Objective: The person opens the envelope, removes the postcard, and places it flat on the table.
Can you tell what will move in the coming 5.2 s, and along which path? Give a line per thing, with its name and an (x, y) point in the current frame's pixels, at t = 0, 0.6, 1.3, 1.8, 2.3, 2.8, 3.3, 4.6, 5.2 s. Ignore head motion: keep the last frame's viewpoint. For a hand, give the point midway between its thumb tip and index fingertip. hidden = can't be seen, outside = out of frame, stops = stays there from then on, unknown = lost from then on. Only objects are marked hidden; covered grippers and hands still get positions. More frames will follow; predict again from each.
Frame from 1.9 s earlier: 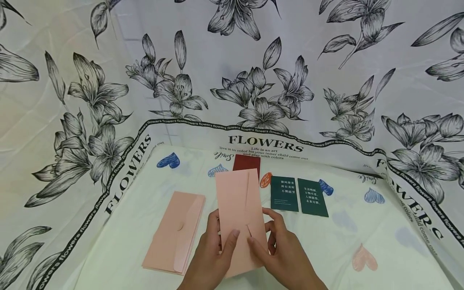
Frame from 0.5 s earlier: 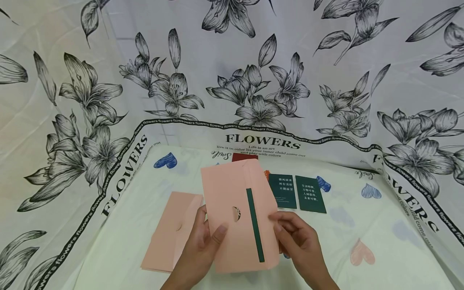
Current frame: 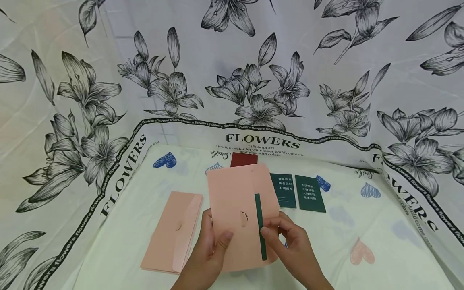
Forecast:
pink envelope: (237, 217) (237, 218) (234, 218) (232, 218) (225, 213) (229, 218) (236, 228) (232, 231) (231, 230)
green postcard with large white characters: (260, 226) (262, 227) (265, 224) (280, 219) (302, 211) (330, 199) (340, 195) (338, 197) (335, 196)
left hand: (224, 219) (225, 219) (221, 217) (218, 218) (211, 213) (217, 215) (224, 221) stops
right hand: (258, 228) (265, 227) (278, 221) (294, 218) (319, 211) (345, 200) (353, 198) (350, 198) (338, 195)

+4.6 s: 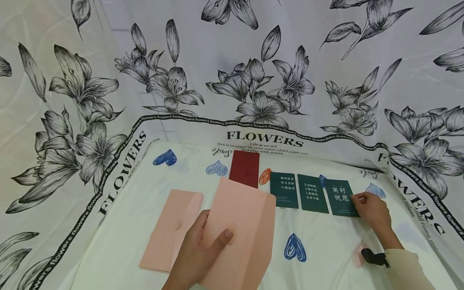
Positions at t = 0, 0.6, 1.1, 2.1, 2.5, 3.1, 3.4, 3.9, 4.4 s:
pink envelope: (232, 234) (231, 233) (234, 236) (252, 244) (251, 246) (246, 247) (241, 245) (202, 229) (184, 228)
left hand: (222, 223) (224, 225) (228, 226) (242, 234) (244, 236) (240, 235) (232, 237) (194, 218) (174, 219)
right hand: (354, 199) (342, 195) (287, 228) (265, 246) (263, 245) (257, 248) (250, 247) (255, 243) (255, 245)

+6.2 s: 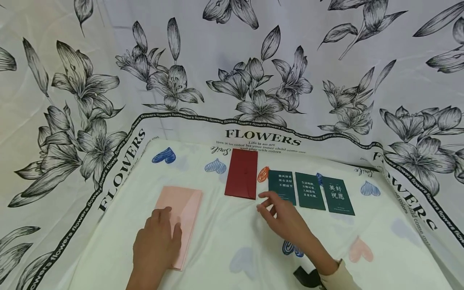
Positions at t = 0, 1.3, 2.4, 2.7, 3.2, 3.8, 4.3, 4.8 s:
dark red envelope: (241, 172) (243, 173) (240, 197) (236, 209) (231, 223) (244, 234) stops
left hand: (167, 219) (197, 231) (218, 221) (219, 221) (214, 217) (227, 229) (232, 231) (231, 232)
right hand: (253, 204) (251, 188) (252, 223) (250, 235) (248, 249) (249, 232) (246, 228) (246, 227)

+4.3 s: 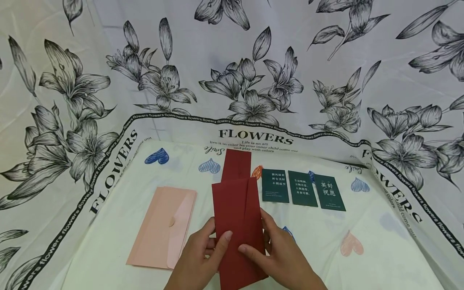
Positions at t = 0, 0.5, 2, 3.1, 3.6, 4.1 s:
dark red envelope: (239, 231) (237, 231) (233, 227) (227, 227) (229, 224) (225, 222)
green postcard with large white characters: hidden hidden (253, 222) (251, 233) (255, 229) (256, 227)
left hand: (227, 229) (226, 230) (221, 226) (211, 227) (216, 225) (214, 222)
right hand: (240, 226) (240, 224) (259, 219) (261, 223) (249, 232) (259, 225)

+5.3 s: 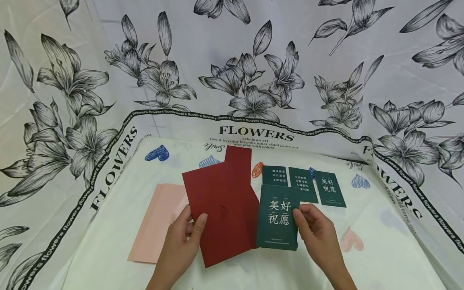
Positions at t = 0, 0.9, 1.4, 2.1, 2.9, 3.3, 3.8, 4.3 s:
dark red envelope: (217, 213) (216, 211) (218, 214) (220, 213) (221, 217) (223, 219) (232, 224) (236, 227)
green postcard with large white characters: (278, 217) (289, 219) (290, 221) (290, 226) stops
left hand: (202, 215) (202, 214) (203, 213) (206, 213) (206, 215) (209, 217) (217, 221) (221, 224)
right hand: (289, 212) (297, 214) (297, 215) (297, 220) (297, 222) (296, 220) (268, 231) (258, 235)

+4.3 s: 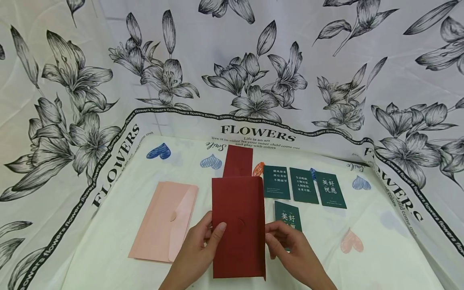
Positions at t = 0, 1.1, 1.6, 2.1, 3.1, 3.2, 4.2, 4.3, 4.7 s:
dark red envelope: (238, 226) (237, 231) (239, 233) (242, 232) (240, 231) (239, 231) (205, 221) (197, 219) (176, 214)
left hand: (222, 222) (229, 226) (226, 221) (223, 220) (232, 224) (231, 224) (198, 213) (190, 211) (166, 206)
right hand: (259, 235) (252, 244) (253, 244) (256, 244) (253, 245) stops

